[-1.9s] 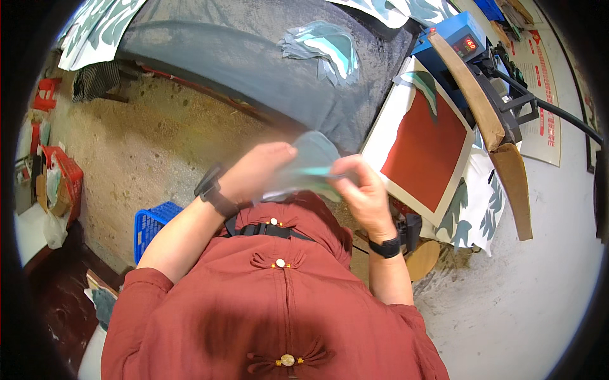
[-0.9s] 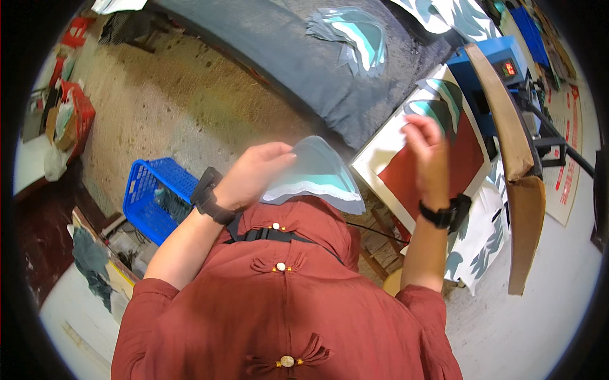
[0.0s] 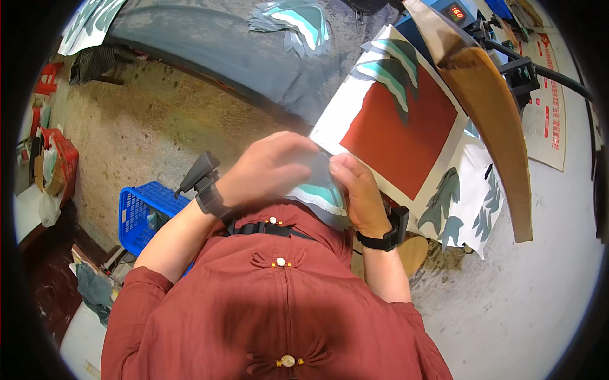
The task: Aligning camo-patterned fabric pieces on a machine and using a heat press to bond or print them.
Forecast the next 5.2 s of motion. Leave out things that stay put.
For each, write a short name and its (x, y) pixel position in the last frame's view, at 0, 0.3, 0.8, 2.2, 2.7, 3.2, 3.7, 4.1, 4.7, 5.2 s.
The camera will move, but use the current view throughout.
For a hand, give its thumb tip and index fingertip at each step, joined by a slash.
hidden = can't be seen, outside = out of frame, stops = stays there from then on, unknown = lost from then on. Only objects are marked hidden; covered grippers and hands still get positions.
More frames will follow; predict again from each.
camo fabric piece: (319, 187) (342, 193) (349, 193) (314, 175) (357, 164) (355, 134) (359, 128) stops
small stack of camo fabric pieces: hidden hidden hidden hidden hidden hidden (291, 18) (306, 23) (295, 15) (281, 17)
left hand: (307, 166)/(312, 148) (327, 168)/(328, 157) (331, 177)/(330, 167) (304, 160)/(310, 150) (348, 148)/(353, 133) (286, 108)/(286, 90) (254, 33)/(255, 25) (294, 27)/(295, 10) (278, 19)/(276, 8) (268, 34)/(267, 28)
right hand: (333, 164)/(329, 169) (353, 170)/(350, 172) (359, 170)/(355, 174) (394, 102)/(401, 103) (367, 150)/(366, 153) (379, 134)/(382, 138) (395, 150)/(396, 148) (384, 201)/(384, 200) (340, 128)/(342, 124) (293, 34)/(302, 23)

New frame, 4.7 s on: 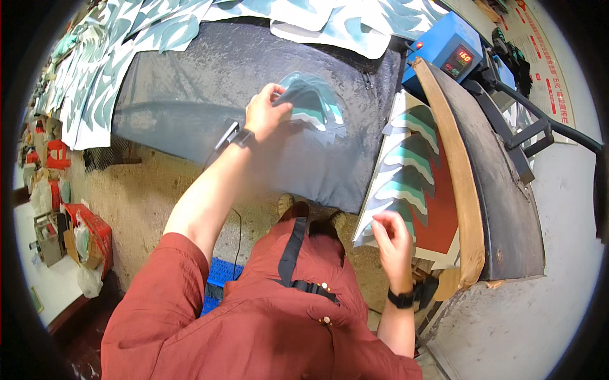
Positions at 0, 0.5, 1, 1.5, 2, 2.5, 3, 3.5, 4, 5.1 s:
small stack of camo fabric pieces: (306, 101) (296, 114) (293, 116) (291, 116) (290, 117) (292, 119) (306, 177) (354, 236) (380, 254) (387, 243)
left hand: (289, 105)/(283, 92) (286, 130)/(283, 123) (280, 107)/(283, 106) (275, 104)/(281, 107) (277, 107)/(282, 110) (270, 95)/(268, 91) (288, 166)/(307, 175) (338, 243)/(355, 235) (374, 265)/(381, 260) (386, 274)/(386, 258)
right hand: (378, 224)/(379, 219) (312, 129)/(317, 113) (311, 139)/(307, 120) (304, 135)/(302, 112) (304, 134)/(305, 106) (302, 135)/(302, 123) (331, 179)/(345, 157) (384, 246)/(393, 235) (410, 264)/(415, 264) (447, 262)/(451, 255)

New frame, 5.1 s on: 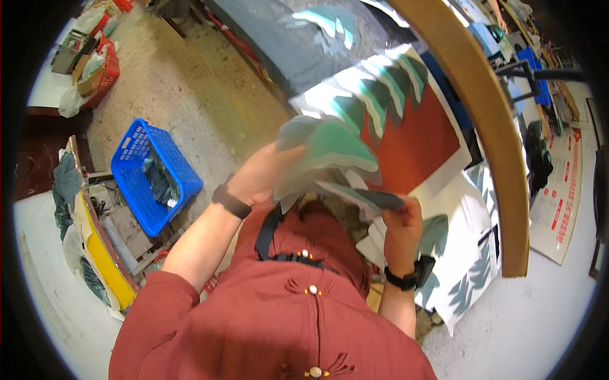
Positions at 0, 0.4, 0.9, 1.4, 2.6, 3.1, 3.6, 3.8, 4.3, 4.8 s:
small stack of camo fabric pieces: (325, 150) (291, 43) (303, 41) (303, 41) (303, 41) (303, 41) (303, 41) (303, 41) hidden hidden
camo fabric piece: hidden hidden hidden (335, 155) (351, 200) (345, 195) (376, 197) (387, 198) (443, 131) (448, 129)
camo fabric piece: (366, 197) (350, 190) (324, 164) hidden hidden hidden (346, 216) (339, 202) (322, 212) (330, 212)
left hand: (303, 146)/(314, 143) (271, 30)/(280, 34) (284, 120)/(307, 112) (304, 143)/(316, 147) (310, 182)/(322, 184) (310, 180)/(323, 183) (324, 213)/(329, 202) (311, 202)/(311, 197) (295, 213)/(294, 209) (309, 215)/(308, 211)
right hand: (383, 211)/(392, 202) (380, 210)/(391, 198) (359, 177)/(369, 167) (373, 178)/(369, 164) (378, 224)/(376, 201) (368, 226)/(365, 214) (363, 232)/(360, 209) (405, 212)/(402, 192) (451, 145)/(458, 137) (460, 147)/(465, 144)

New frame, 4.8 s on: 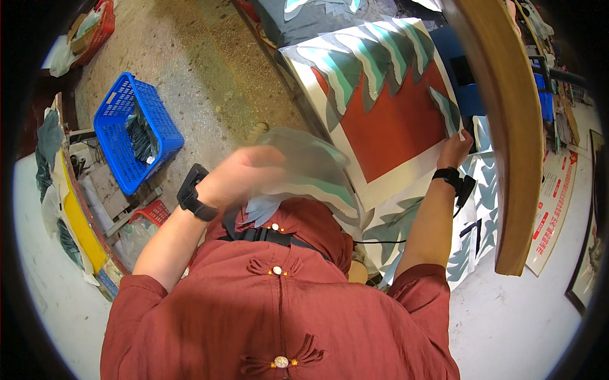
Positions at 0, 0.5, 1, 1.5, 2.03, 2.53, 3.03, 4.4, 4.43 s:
camo fabric piece: hidden hidden hidden hidden hidden (374, 158) (427, 117) (433, 116) (433, 116)
camo fabric piece: (309, 173) (310, 171) (303, 170) (305, 167) (312, 164) (327, 129) (309, 177) (318, 168) (315, 166)
left hand: (284, 173)/(284, 169) (286, 177)/(287, 174) (281, 175)/(282, 171) (283, 174)/(284, 170) (288, 168)/(289, 165) (311, 145)/(317, 144) (293, 183)/(301, 131) (296, 157)/(306, 151) (295, 156)/(304, 151)
right hand: (457, 132)/(462, 131) (457, 129)/(462, 125) (454, 122)/(457, 105) (453, 123)/(452, 103) (450, 118)/(452, 101) (396, 178)/(394, 170) (437, 132)/(443, 136) (398, 160)/(397, 155) (404, 154)/(403, 151)

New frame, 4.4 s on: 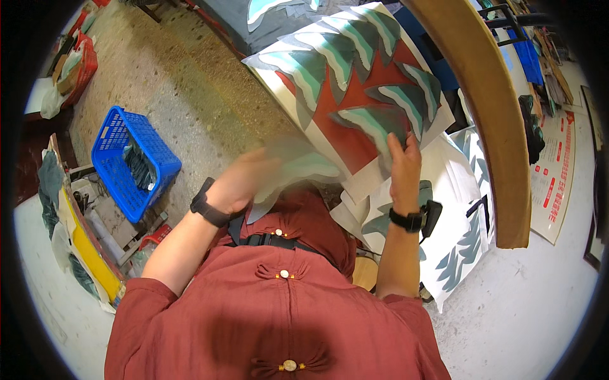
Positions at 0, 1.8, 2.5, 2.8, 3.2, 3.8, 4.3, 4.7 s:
camo fabric piece: (297, 166) (355, 138) stops
white sheet with gray-green cutouts: (423, 195) (423, 195) (423, 195) (400, 205) (401, 203) (425, 229) (485, 279) (485, 279)
translucent cover sheet: hidden hidden hidden hidden hidden (383, 174) (395, 182) (441, 211)
left hand: (276, 160)/(285, 154) (340, 112)/(347, 105) (255, 122)/(265, 113) (287, 189)/(293, 183) (338, 218)/(345, 199) (347, 194)/(342, 164) (358, 200)/(360, 179) (399, 243)/(407, 222)
right hand: (386, 140)/(386, 137) (355, 165)/(370, 163) (401, 206)/(409, 204) (420, 270)/(425, 273) (421, 257)/(421, 263) (444, 276)/(444, 277) (368, 247)/(391, 229) (441, 253)/(440, 245)

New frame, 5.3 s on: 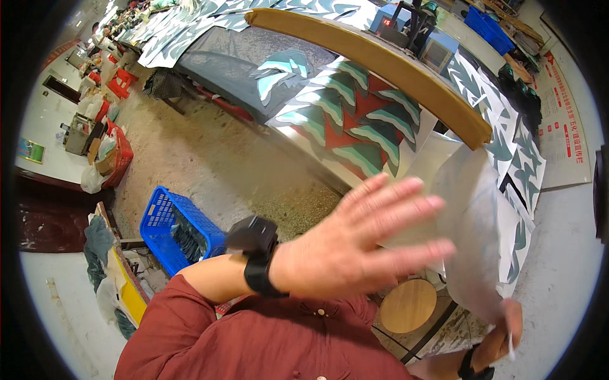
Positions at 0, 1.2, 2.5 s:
translucent cover sheet: (471, 228) (347, 147) (336, 150)
left hand: (396, 269)/(439, 248) (268, 95)/(271, 96) unknown
right hand: (504, 317)/(506, 308) (440, 172)/(448, 160) (423, 194)/(424, 189)

